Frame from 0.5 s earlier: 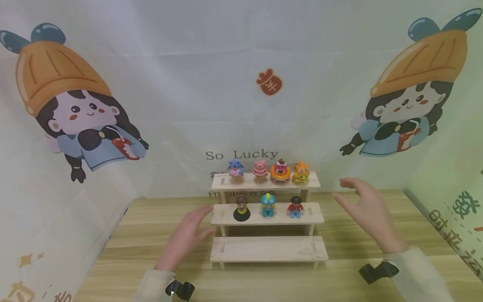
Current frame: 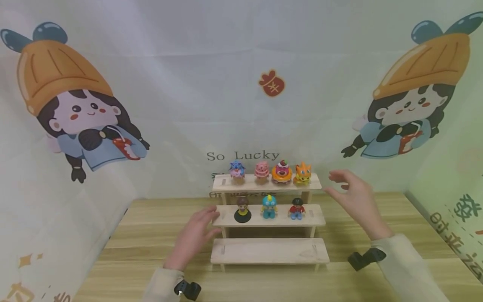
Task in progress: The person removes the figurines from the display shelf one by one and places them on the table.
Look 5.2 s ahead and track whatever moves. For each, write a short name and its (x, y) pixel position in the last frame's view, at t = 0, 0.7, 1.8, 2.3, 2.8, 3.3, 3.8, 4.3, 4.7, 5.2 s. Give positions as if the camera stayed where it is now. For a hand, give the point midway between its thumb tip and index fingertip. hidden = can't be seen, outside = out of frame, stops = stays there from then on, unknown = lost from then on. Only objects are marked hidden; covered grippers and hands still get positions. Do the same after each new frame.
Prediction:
orange dragon figurine with red-tipped tail: (303, 174) (303, 174) (303, 173) (305, 172) (309, 171) (315, 180) (319, 201) (317, 223) (318, 238) (314, 261)
right hand: (315, 178) (302, 168) (291, 171) (292, 170) (296, 169) (301, 177) (304, 196) (302, 217) (303, 231) (298, 252)

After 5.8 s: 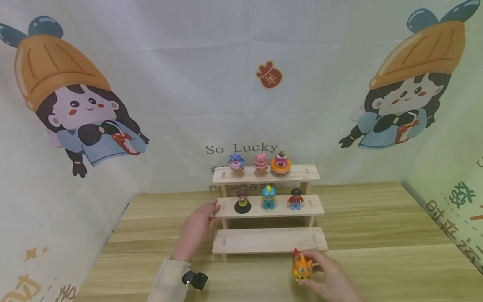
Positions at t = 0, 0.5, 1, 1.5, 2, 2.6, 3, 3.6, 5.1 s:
orange dragon figurine with red-tipped tail: (303, 268) (302, 278) (302, 283) stops
right hand: (287, 260) (287, 268) (287, 273) (288, 275) (290, 274) (288, 273) (290, 271) (301, 250) (312, 207)

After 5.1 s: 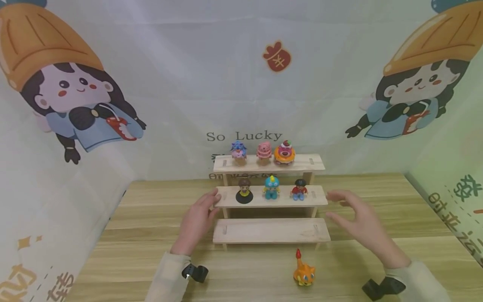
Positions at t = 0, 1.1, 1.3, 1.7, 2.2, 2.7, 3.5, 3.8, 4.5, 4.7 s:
magenta bear figurine in orange ring: (285, 154) (285, 154) (285, 154) (285, 154) (285, 154) (285, 153) (288, 152) (291, 150) (285, 168) (283, 180)
right hand: (316, 200) (306, 176) (306, 172) (297, 163) (286, 150) (276, 148) (278, 149) (281, 147) (274, 165) (273, 178)

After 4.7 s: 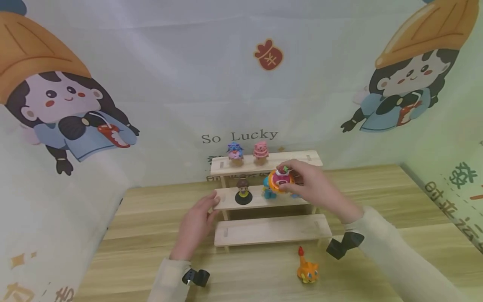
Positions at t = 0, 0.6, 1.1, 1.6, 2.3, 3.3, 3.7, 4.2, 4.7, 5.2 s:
magenta bear figurine in orange ring: (281, 180) (276, 226) (275, 250) (275, 265) (276, 272) stops
right hand: (270, 177) (266, 220) (265, 243) (265, 258) (267, 264) (268, 264) (269, 265) (265, 263) (266, 259) (267, 245)

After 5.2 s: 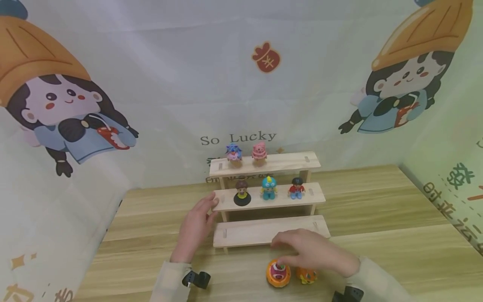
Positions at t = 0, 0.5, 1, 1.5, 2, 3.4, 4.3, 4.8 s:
right hand: (266, 246) (265, 225) (262, 210) (262, 190) (262, 175) (251, 148) (253, 149) (257, 148)

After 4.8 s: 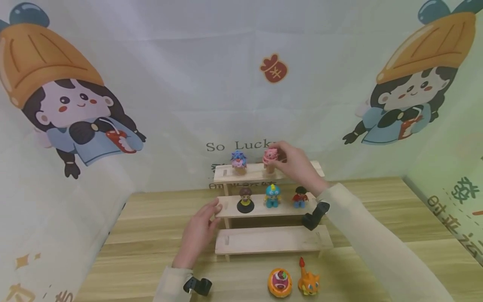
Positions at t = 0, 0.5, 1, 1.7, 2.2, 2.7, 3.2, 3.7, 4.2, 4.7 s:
pink pig ice-cream figurine: (270, 159) (269, 163) (257, 180) (254, 206) (253, 228) (249, 253) (249, 269) (251, 276) stops
right hand: (262, 155) (260, 160) (249, 177) (244, 202) (243, 224) (240, 248) (240, 261) (241, 269) stops

